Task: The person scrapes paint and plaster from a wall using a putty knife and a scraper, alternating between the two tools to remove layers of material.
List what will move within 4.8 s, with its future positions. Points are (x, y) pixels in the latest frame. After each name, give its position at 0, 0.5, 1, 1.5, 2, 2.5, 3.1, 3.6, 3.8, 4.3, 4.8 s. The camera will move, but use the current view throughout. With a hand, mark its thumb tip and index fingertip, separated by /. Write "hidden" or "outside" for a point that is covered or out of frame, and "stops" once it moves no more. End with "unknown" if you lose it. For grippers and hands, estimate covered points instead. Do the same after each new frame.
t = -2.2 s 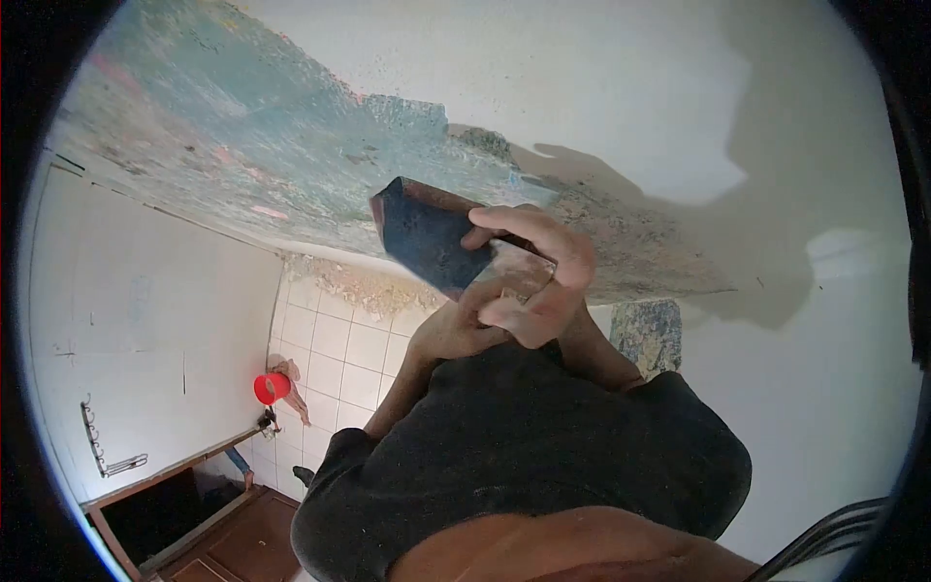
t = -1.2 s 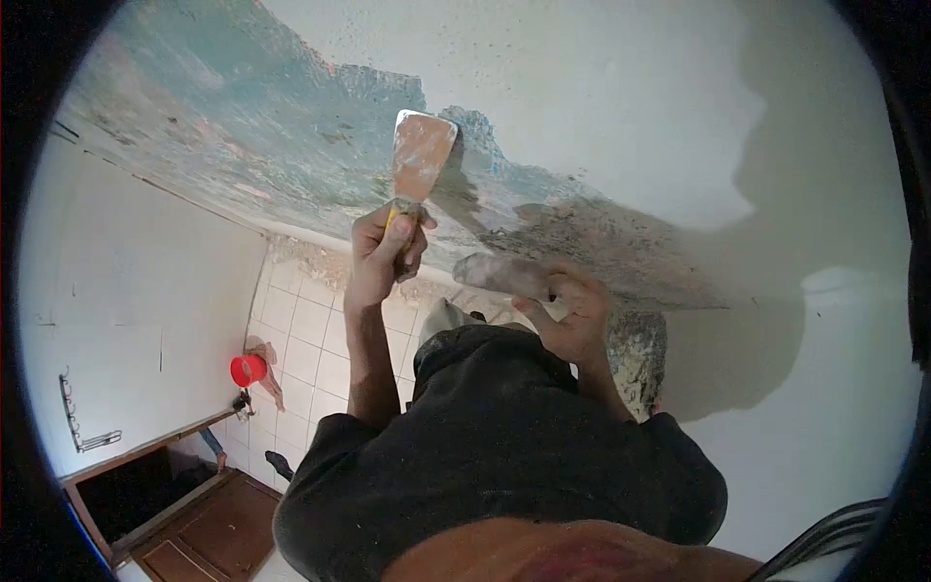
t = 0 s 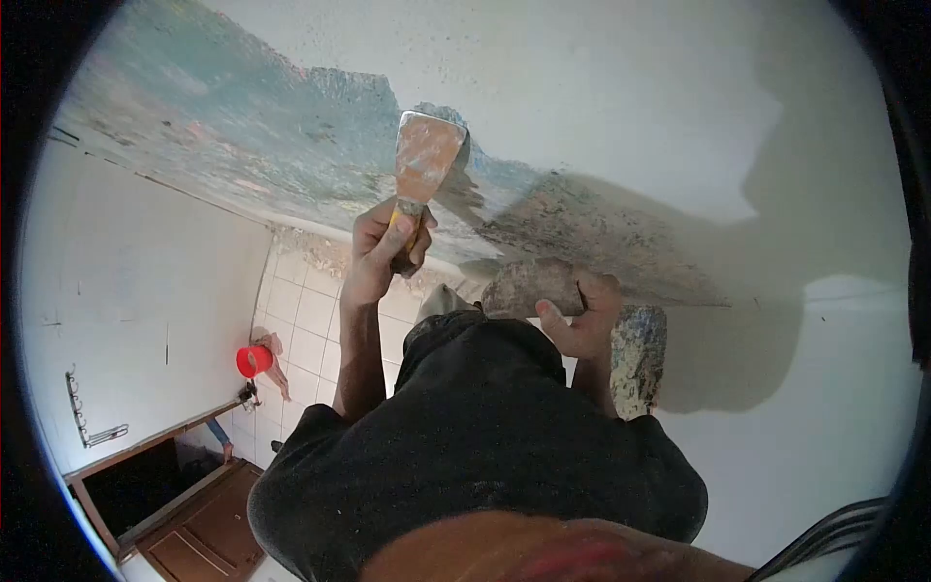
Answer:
rusty putty knife with yellow handle: (419, 183) (381, 176) (375, 178) (381, 177) (372, 177) (383, 173) (374, 176) (378, 173) (378, 173) (379, 161) (385, 161)
flat wide metal scraper blade: (532, 290) (511, 293) (493, 289) (479, 273) (465, 276) (462, 275) (467, 285) (467, 283) (467, 285) (459, 281) (463, 275)
left hand: (404, 217)/(426, 229) (383, 214)/(402, 181) (372, 213)/(395, 183) (376, 209)/(396, 183) (371, 210)/(395, 186) (378, 211)/(406, 188) (384, 207)/(411, 181) stops
right hand: (541, 305)/(559, 298) (517, 307)/(535, 295) (499, 304)/(517, 294) (488, 284)/(515, 282) (471, 288)/(501, 282) (467, 286)/(497, 283) (473, 291)/(501, 289) (472, 295)/(500, 289) (474, 295)/(506, 291) (463, 290)/(493, 286) (465, 285)/(500, 284)

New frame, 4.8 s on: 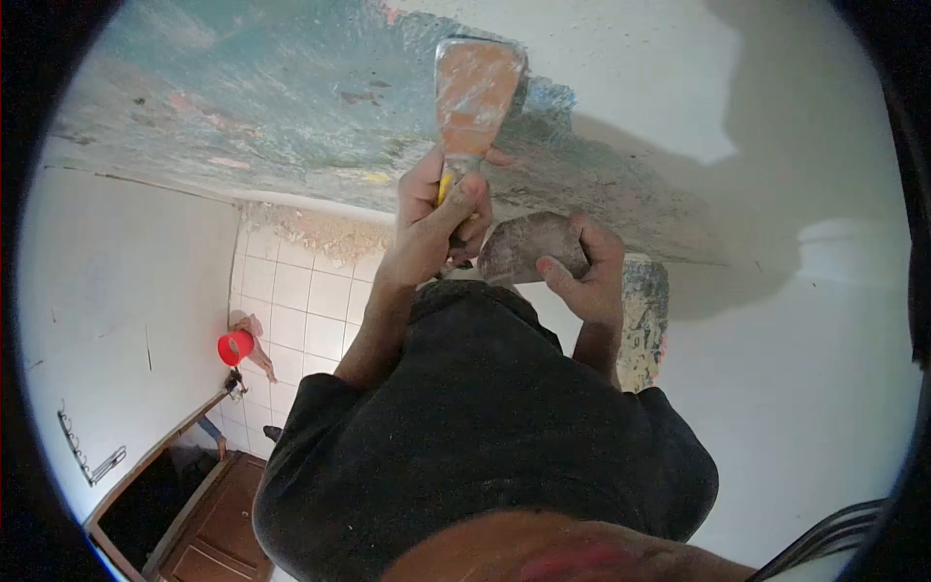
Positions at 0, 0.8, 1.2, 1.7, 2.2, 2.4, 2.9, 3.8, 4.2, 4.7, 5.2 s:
rusty putty knife with yellow handle: (468, 131) (467, 128) (453, 131) (463, 148) (480, 151) (479, 144) (466, 147) (478, 150) (460, 156) (476, 147) (479, 151)
flat wide metal scraper blade: (534, 249) (528, 252) (525, 259) (528, 265) (530, 269) (546, 261) (538, 268) (533, 280) (537, 280) (539, 275) (531, 264)
left hand: (469, 177)/(495, 159) (467, 167)/(497, 160) (455, 167)/(485, 160) (463, 180)/(489, 177) (479, 185)/(500, 180) (475, 182)/(498, 176) (467, 183)/(485, 180) (471, 183)/(487, 189) (462, 183)/(485, 193) (469, 185)/(496, 192) (473, 179)/(497, 188)
right hand: (541, 259)/(569, 256) (533, 260)/(560, 256) (531, 267)/(557, 258) (536, 275)/(559, 265) (538, 282)/(559, 270) (552, 274)/(577, 267) (544, 282)/(569, 272) (536, 289)/(556, 279) (544, 287)/(556, 276) (542, 283)/(558, 275) (533, 277)/(546, 264)

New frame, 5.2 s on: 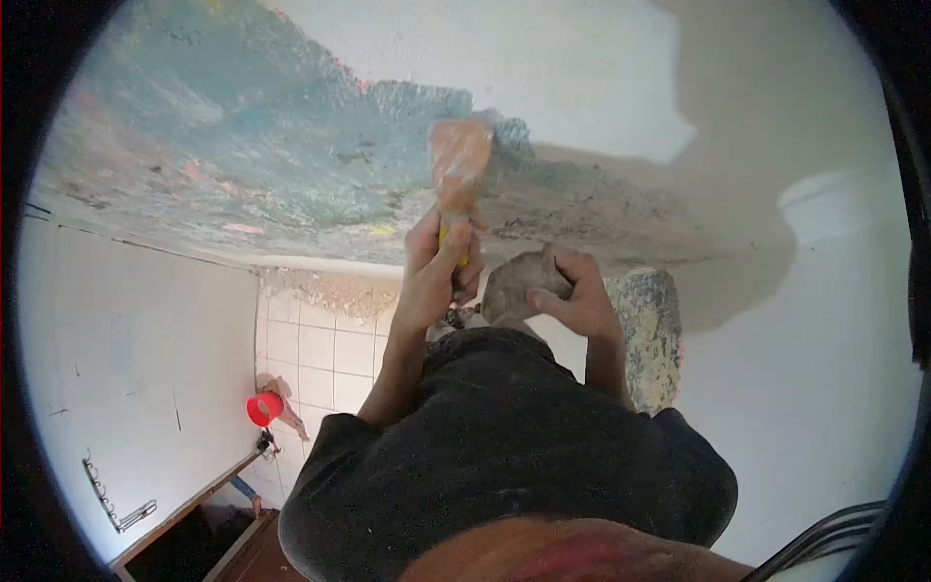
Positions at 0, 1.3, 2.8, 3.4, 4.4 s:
rusty putty knife with yellow handle: (458, 189) (438, 182) (457, 182) (457, 183) (460, 170)
right hand: (530, 296)/(541, 283) (541, 286)/(561, 280) stops

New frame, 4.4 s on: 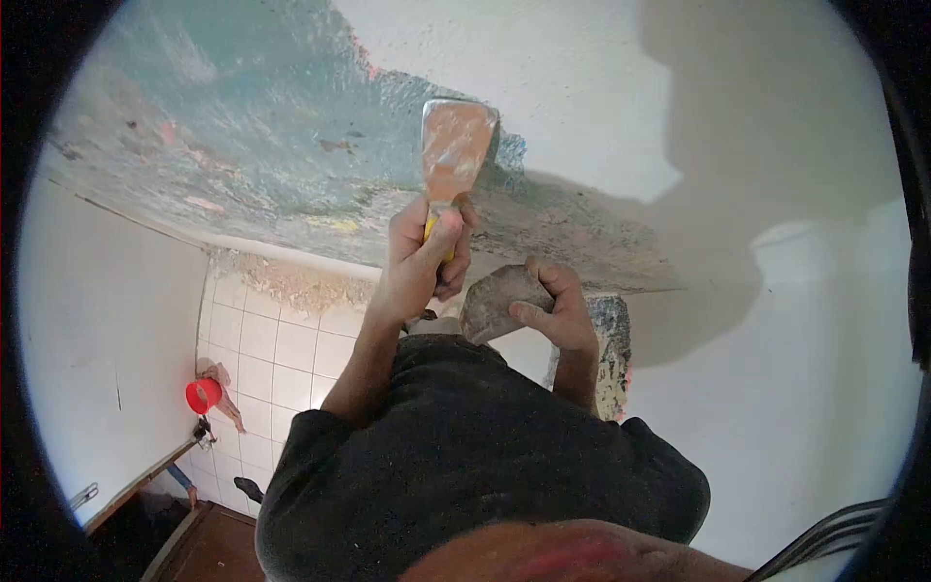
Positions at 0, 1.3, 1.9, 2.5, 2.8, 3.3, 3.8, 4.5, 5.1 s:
rusty putty knife with yellow handle: (449, 178) (445, 182) (451, 172) (449, 190) (450, 196) (465, 193) (467, 183) (456, 182) (454, 190)
flat wide metal scraper blade: (505, 301) (501, 320) (500, 315) (509, 316) (518, 318) (520, 319) (527, 310) (531, 315) (513, 329)
left hand: (448, 210)/(466, 220) (444, 207)/(463, 225) (446, 206)/(464, 223) (447, 221)/(459, 236) (454, 222)/(466, 235) (470, 221)/(483, 234) (467, 214)/(480, 230) (458, 210)/(476, 225) (460, 219)/(478, 233)
right hand: (511, 310)/(522, 299) (510, 326)/(524, 312) (511, 324)/(528, 313) (517, 322)/(536, 311) (525, 321)/(543, 312) (529, 322)/(544, 310) (537, 315)/(557, 308) (542, 322)/(558, 314) (523, 335)/(543, 322)

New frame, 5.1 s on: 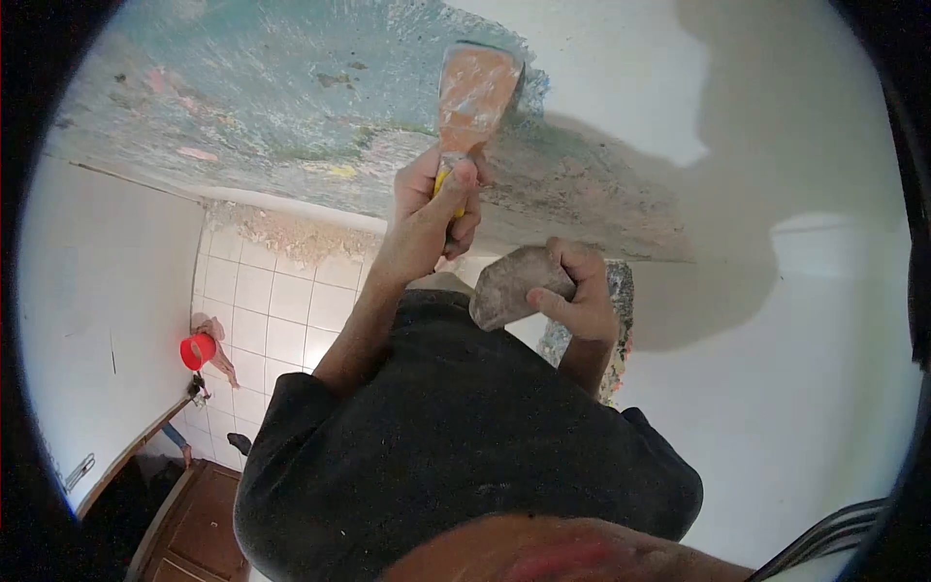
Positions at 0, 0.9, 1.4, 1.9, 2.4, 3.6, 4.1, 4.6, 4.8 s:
rusty putty knife with yellow handle: (464, 128) (444, 103) (458, 103) (376, 86) (400, 120) (469, 139) (465, 138) (459, 132) (460, 129)
flat wide metal scraper blade: (519, 285) (519, 267) (524, 263) (530, 270) (538, 266) (536, 286) (540, 288) (537, 296) (532, 291)
left hand: (469, 159)/(488, 177) (430, 132)/(449, 154) (440, 140)/(457, 166) (369, 110)/(402, 138) (400, 143)/(419, 172) (476, 170)/(480, 184) (473, 162)/(479, 187) (465, 157)/(477, 182) (458, 154)/(472, 182)
right hand: (530, 293)/(552, 281) (531, 276)/(548, 268) (536, 272)/(555, 265) (538, 279)/(552, 269) (547, 273)/(562, 264) (545, 295)/(568, 285) (549, 296)/(575, 289) (545, 301)/(569, 291) (543, 300)/(565, 290)

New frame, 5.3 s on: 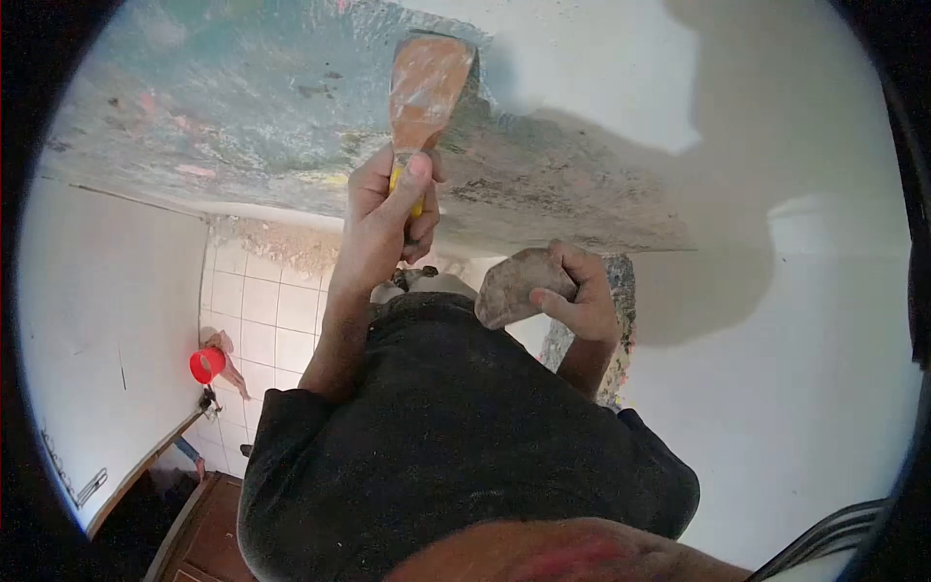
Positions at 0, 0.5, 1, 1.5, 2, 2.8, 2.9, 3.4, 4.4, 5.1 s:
rusty putty knife with yellow handle: (419, 124) (443, 122) (456, 130) (452, 139) (454, 132) (462, 127) (446, 133) (443, 124) (438, 110) (301, 89)
flat wide metal scraper blade: (524, 285) (524, 290) (521, 289) (533, 286) (528, 286) (530, 288) (535, 295) (539, 293) (535, 274) (507, 266)
left hand: (426, 150)/(440, 179) (442, 149)/(458, 175) (457, 154)/(469, 180) (459, 163)/(468, 191) (452, 157)/(465, 179) (457, 154)/(473, 180) (449, 156)/(467, 181) (451, 151)/(465, 178) (417, 137)/(440, 167) (310, 112)/(344, 138)
right hand: (532, 294)/(549, 281) (528, 295)/(545, 282) (528, 296)/(541, 281) (542, 295)/(555, 283) (535, 292)/(551, 280) (542, 301)/(560, 285) (545, 301)/(563, 286) (550, 302)/(562, 282) (547, 283)/(558, 268) (516, 268)/(532, 259)

